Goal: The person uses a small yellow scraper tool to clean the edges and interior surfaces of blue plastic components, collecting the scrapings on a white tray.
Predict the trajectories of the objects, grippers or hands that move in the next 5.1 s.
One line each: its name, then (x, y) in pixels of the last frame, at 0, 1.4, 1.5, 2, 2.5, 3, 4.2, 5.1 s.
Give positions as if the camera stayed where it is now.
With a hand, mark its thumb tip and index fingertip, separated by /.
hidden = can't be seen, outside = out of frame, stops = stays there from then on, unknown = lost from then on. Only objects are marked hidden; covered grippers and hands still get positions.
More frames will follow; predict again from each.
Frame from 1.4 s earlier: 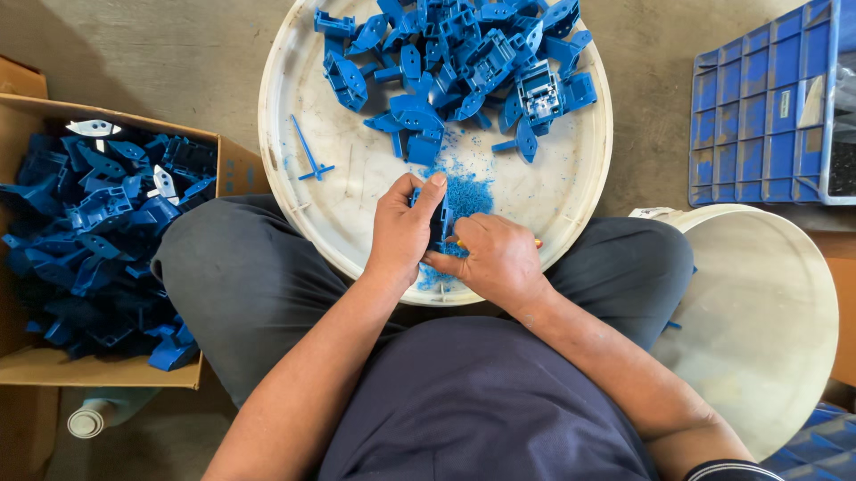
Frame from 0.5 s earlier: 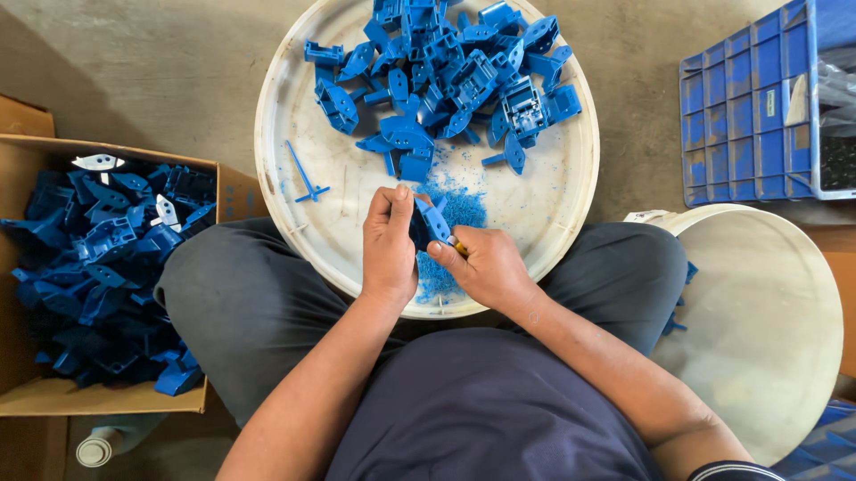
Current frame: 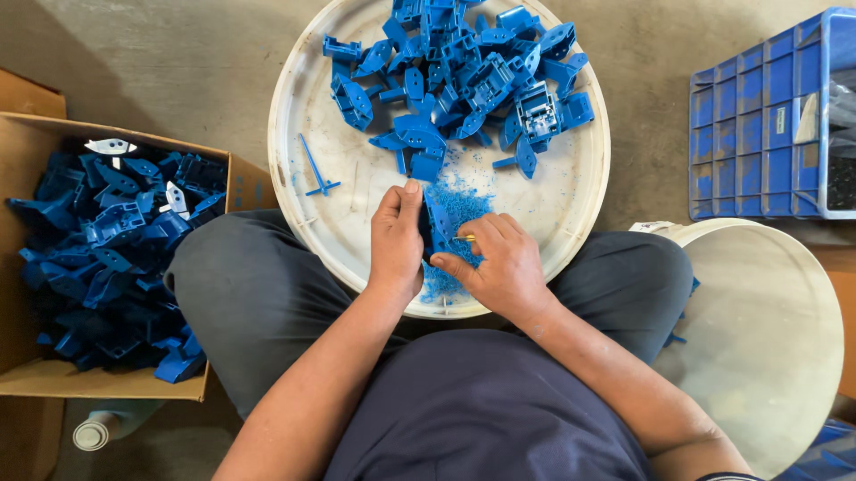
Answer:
yellow scraper knife: (469, 239) (474, 227) (473, 223) (474, 236) (475, 249) (475, 238) (478, 242) (486, 259)
left hand: (408, 184)/(421, 206) (425, 191)/(430, 213) (430, 192)/(432, 211) (432, 195)/(433, 212) (415, 184)/(421, 205) (411, 185)/(427, 207) (415, 191)/(436, 202) (416, 187)/(437, 194)
right hand: (434, 263)/(462, 240) (480, 218)/(481, 225) (476, 216)/(486, 218) (459, 224)/(476, 228) (446, 278)/(466, 233) (442, 263)/(469, 238) (443, 266)/(476, 248) (452, 275)/(470, 262)

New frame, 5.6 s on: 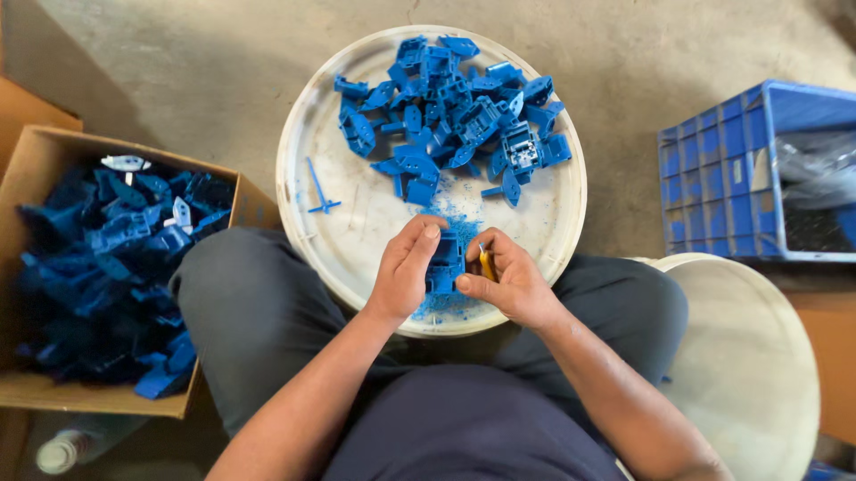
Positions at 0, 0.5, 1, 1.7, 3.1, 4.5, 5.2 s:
blue plastic housing component: (445, 262) (475, 257) (474, 221) (426, 201) (427, 212) (441, 208) (428, 204)
yellow scraper knife: (487, 265) (503, 253) (499, 250) (470, 260) (447, 253) (472, 252) (461, 235)
left hand: (433, 230)/(449, 238) (478, 222)/(476, 233) (452, 181)/(453, 195) (420, 172)/(414, 177) (424, 182)/(417, 188) (444, 187)/(442, 184) (431, 179)/(415, 192)
right hand: (460, 283)/(470, 259) (487, 227)/(492, 229) (481, 227)/(486, 224) (464, 253)/(444, 256) (447, 261)/(437, 252) (470, 254)/(471, 220) (463, 245)/(456, 218)

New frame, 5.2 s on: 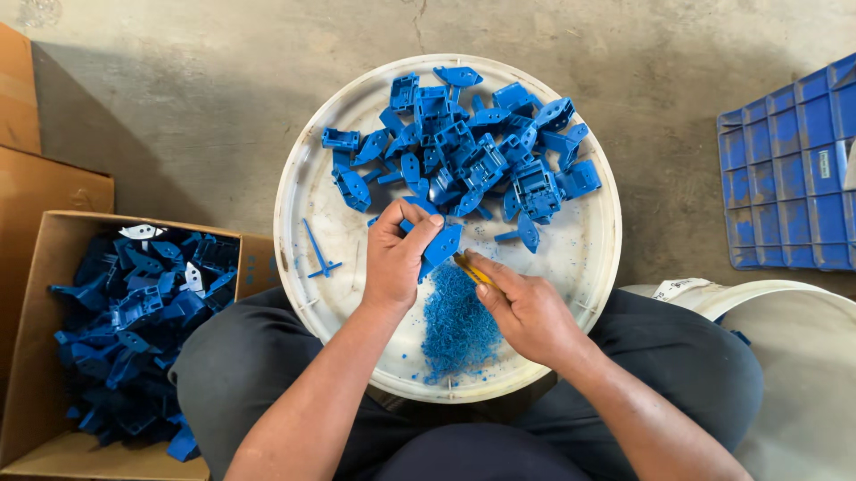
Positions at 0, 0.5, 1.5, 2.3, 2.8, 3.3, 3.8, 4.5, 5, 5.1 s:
blue plastic housing component: (437, 247) (439, 247) (434, 242) (459, 250) (448, 258) (456, 274) (455, 270) stops
yellow scraper knife: (479, 275) (467, 285) (471, 267) (493, 252) (493, 276) (486, 289) (481, 284) (481, 282) (483, 270) (484, 269)
left hand: (439, 219)/(423, 235) (435, 223)/(424, 236) (425, 218)/(416, 232) (451, 235)/(462, 224) (477, 304)/(465, 244) (476, 316)/(477, 266) (480, 308)/(477, 263) (490, 300)/(477, 255) (497, 285)/(472, 247) (499, 284)/(468, 243)
right hand: (481, 289)/(472, 256) (470, 302)/(458, 267) (479, 287)/(465, 254) (481, 251)/(482, 272) (498, 283)/(489, 263) (486, 300)/(490, 281) (484, 295)/(487, 278) (487, 295)/(487, 273) (499, 284)/(491, 261) (501, 285)/(491, 263)

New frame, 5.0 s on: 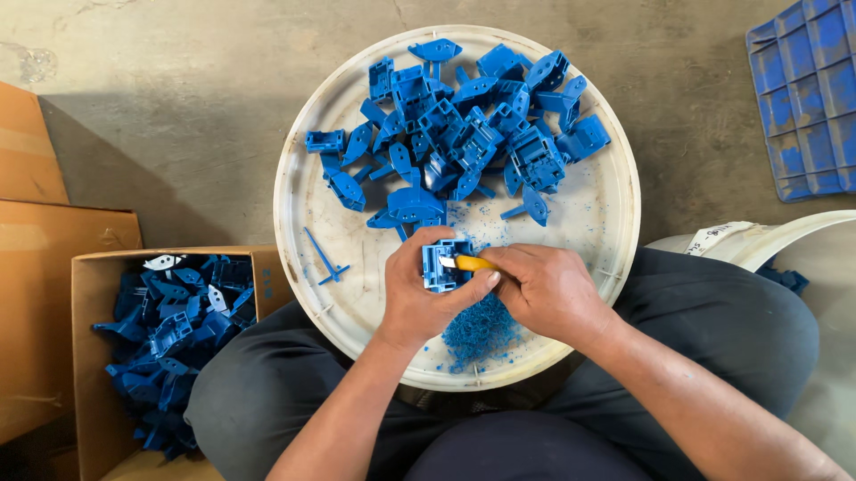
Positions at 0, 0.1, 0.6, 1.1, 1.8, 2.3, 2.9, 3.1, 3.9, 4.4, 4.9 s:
left hand: (490, 280)/(459, 242) (493, 278)/(454, 239) (476, 287)/(445, 236) (480, 302)/(461, 247) (481, 297)/(459, 246) (481, 294)/(460, 247) (482, 293)/(460, 246) (481, 294)/(460, 247) (478, 293)/(460, 251) (473, 284)/(453, 242) (472, 291)/(459, 246)

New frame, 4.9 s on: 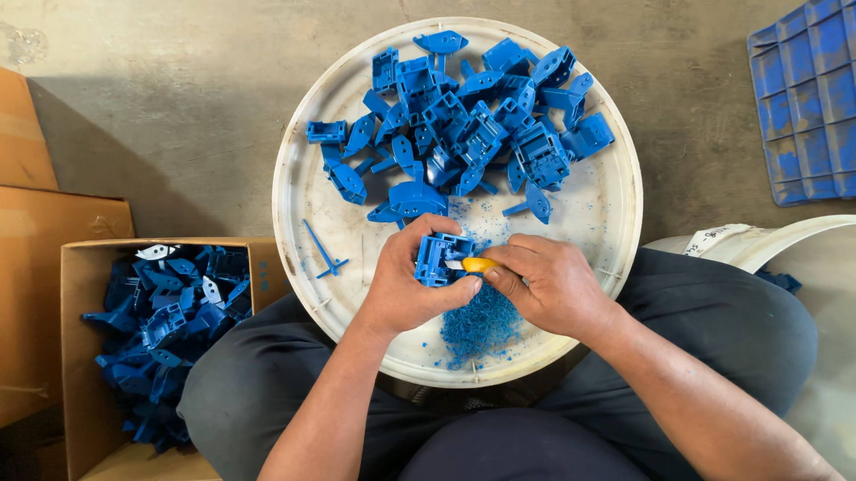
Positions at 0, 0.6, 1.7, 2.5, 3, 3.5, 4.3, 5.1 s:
left hand: (475, 286)/(462, 241) (476, 284)/(460, 239) (466, 272)/(456, 233) (468, 273)/(463, 236) (488, 274)/(463, 240) stops
right hand: (485, 275)/(483, 258) (484, 274)/(485, 258) (489, 262)/(493, 258) (486, 262)/(492, 263) (488, 261)/(481, 231) (495, 254)/(495, 262) (490, 264)/(489, 265) (498, 263)/(485, 245)

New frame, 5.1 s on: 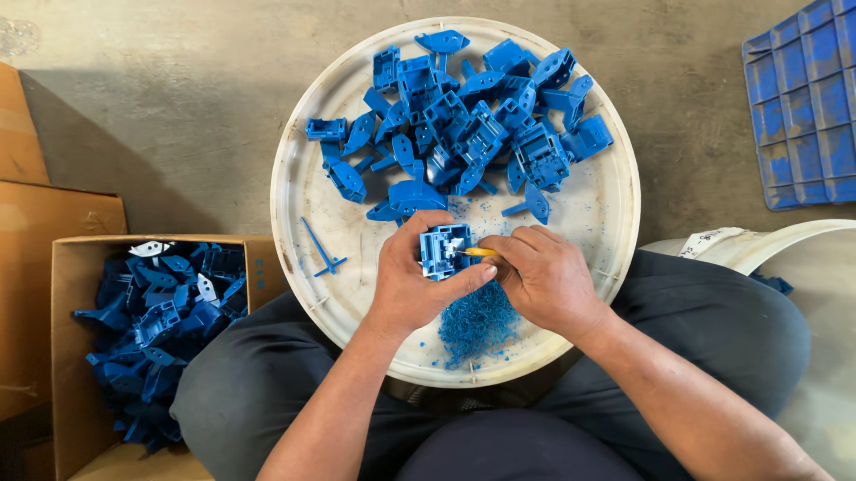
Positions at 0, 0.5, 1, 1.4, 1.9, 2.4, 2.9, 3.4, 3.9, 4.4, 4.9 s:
yellow scraper knife: (483, 253) (482, 252) (481, 253) (481, 252) (481, 253) (476, 257) (474, 268) (473, 263) (467, 273) (465, 272) (472, 260)
left hand: (489, 272)/(459, 230) (491, 273)/(462, 233) (491, 272)/(461, 233) (490, 270)/(461, 232) (490, 270)/(459, 232) (485, 273)/(458, 232) (476, 287)/(463, 242) (473, 284)/(458, 239) (463, 296)/(461, 250) (461, 290)/(452, 243) (472, 283)/(456, 237)
right hand: (496, 261)/(483, 243) (495, 264)/(485, 243) (494, 264)/(485, 243) (498, 263)/(484, 244) (496, 265)/(484, 243) (492, 265)/(487, 247) (482, 277)/(481, 274) (478, 270)/(486, 268) (472, 284)/(482, 284) (478, 285)/(472, 263) (480, 268)/(473, 256)

